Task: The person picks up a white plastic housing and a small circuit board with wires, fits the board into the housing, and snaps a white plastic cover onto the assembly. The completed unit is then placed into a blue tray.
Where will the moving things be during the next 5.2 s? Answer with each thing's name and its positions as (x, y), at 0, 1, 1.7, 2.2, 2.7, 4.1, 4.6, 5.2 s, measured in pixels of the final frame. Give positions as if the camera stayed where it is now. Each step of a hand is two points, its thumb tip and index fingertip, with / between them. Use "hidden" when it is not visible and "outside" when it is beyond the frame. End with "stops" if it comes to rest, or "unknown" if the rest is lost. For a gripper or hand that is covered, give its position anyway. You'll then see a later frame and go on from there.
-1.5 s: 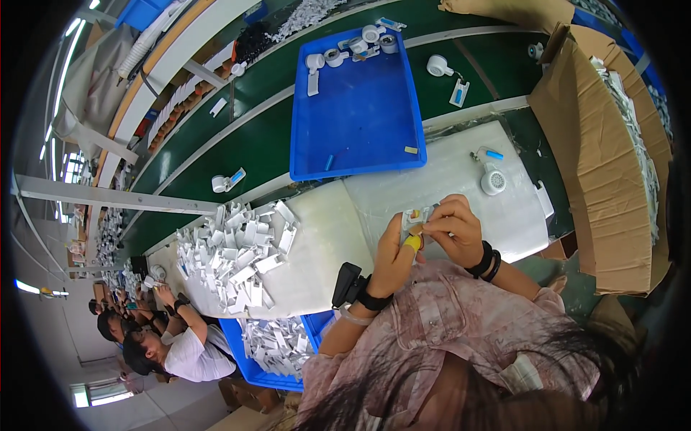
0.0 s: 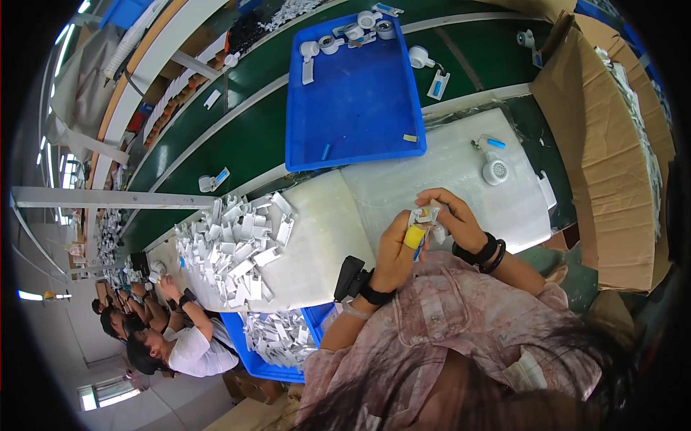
white mini fan assembly with blue battery: (429, 221) (428, 222) (426, 223) (424, 222) (423, 222) (258, 151) stops
white mini fan assembly with blue battery: (426, 66) (426, 66) (426, 66) (426, 66) (426, 66) (424, 63) (440, 116) (429, 200)
left hand: (418, 225)/(426, 222) (412, 231)/(411, 222) (412, 233)/(412, 225) (410, 231)/(411, 224) (408, 233)/(408, 225) (257, 157)/(245, 154) (410, 182)/(406, 142) (401, 227)/(397, 207)
right hand: (435, 206)/(424, 197) (432, 212)/(433, 204) (429, 214)/(430, 206) (429, 213)/(430, 205) (428, 214)/(428, 205) (434, 89)/(435, 82) (443, 168)/(445, 163) (434, 221)/(438, 213)

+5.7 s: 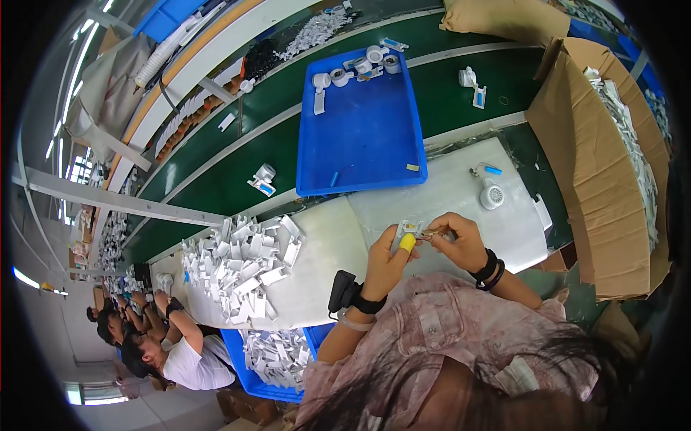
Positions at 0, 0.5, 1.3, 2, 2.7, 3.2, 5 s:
left hand: (408, 240)/(411, 227) (409, 250)/(411, 224) (417, 256)/(420, 231) (421, 246)/(419, 235) (413, 243)/(419, 238) (413, 249)/(411, 242) (414, 253)/(411, 247)

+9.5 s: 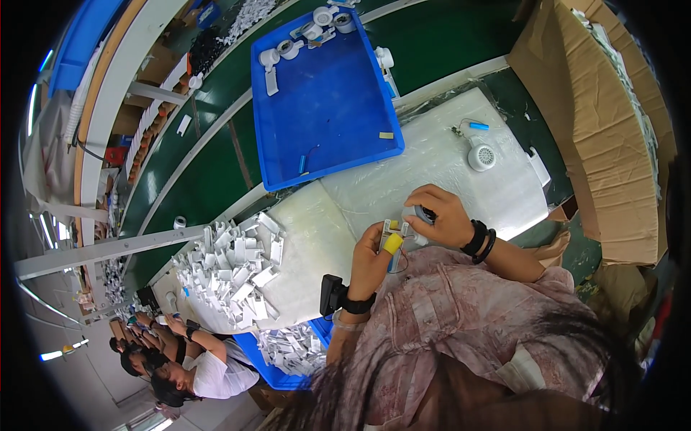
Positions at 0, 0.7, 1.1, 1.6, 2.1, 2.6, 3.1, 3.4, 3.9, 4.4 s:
white mini fan assembly with blue battery: (406, 225) (255, 212) (241, 159) (218, 162) stops
white mini fan assembly with blue battery: (385, 65) (385, 65) (384, 58) (390, 65) (423, 148) (411, 253) (400, 245) (399, 246) (399, 242) (404, 242)
left hand: (397, 239)/(395, 224) (249, 214)/(251, 209) (232, 177)/(228, 176) (264, 200)/(256, 193) (364, 202)/(346, 171) (394, 245)/(391, 219) (379, 250)/(387, 231) (380, 243)/(393, 231) (389, 250)/(390, 222) (389, 250)/(396, 227)
right hand: (411, 220)/(411, 205) (422, 129)/(418, 119) (394, 69)/(380, 59) (399, 83)/(400, 75) (418, 159)/(428, 161) (428, 258)/(421, 251) (418, 232)/(422, 227) (416, 235)/(417, 228) (416, 242)/(414, 242) (415, 243)/(414, 241)

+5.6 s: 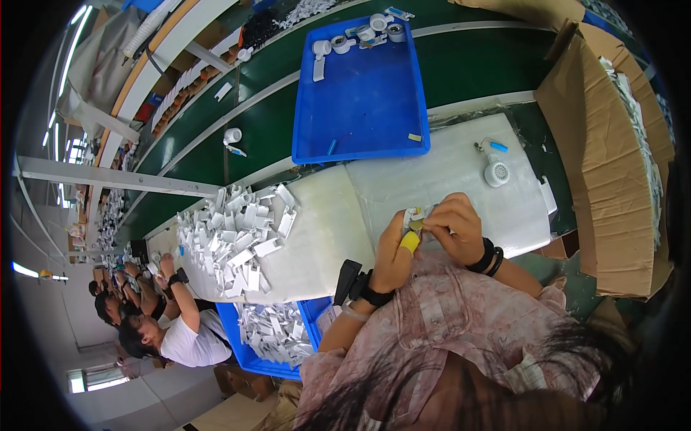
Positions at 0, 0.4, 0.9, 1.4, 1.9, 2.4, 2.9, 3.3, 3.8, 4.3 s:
white mini fan assembly with blue battery: (422, 219) (423, 219) (422, 222) (424, 224) (421, 224) (419, 223) (418, 224) (418, 224) (417, 221) (310, 186)
left hand: (412, 234)/(419, 217) (418, 232)/(418, 216) (415, 229)/(416, 221) (423, 235)/(421, 222) (411, 237)/(408, 227) (409, 238)/(406, 228) (407, 237)/(404, 227) (408, 237)/(405, 227) (409, 234)/(407, 224) (295, 184)/(291, 177)
right hand: (428, 227)/(429, 222) (429, 228)/(429, 221) (427, 230)/(427, 225) (425, 219)/(419, 204) (422, 218)/(427, 204) unknown

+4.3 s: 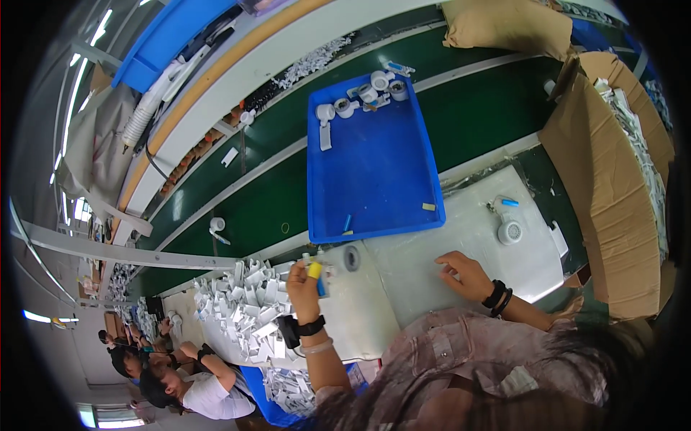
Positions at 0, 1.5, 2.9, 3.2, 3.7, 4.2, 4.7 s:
white mini fan assembly with blue battery: (333, 265) (270, 228) stops
white mini fan assembly with flat handle: (325, 122) (349, 141) (455, 264) (455, 267) (460, 271) (456, 273) (453, 274)
left hand: (318, 265)/(313, 258) (340, 147)/(344, 143) (443, 289)/(443, 280) (447, 294)/(444, 284) (452, 299)/(450, 290) (451, 301)/(450, 290) (446, 301)/(446, 291)
right hand: (443, 275)/(439, 262) (446, 229)/(441, 225) (478, 231)/(456, 231) (481, 230)/(458, 233) (479, 232)/(457, 236) (474, 234)/(454, 240) (472, 234)/(452, 240)

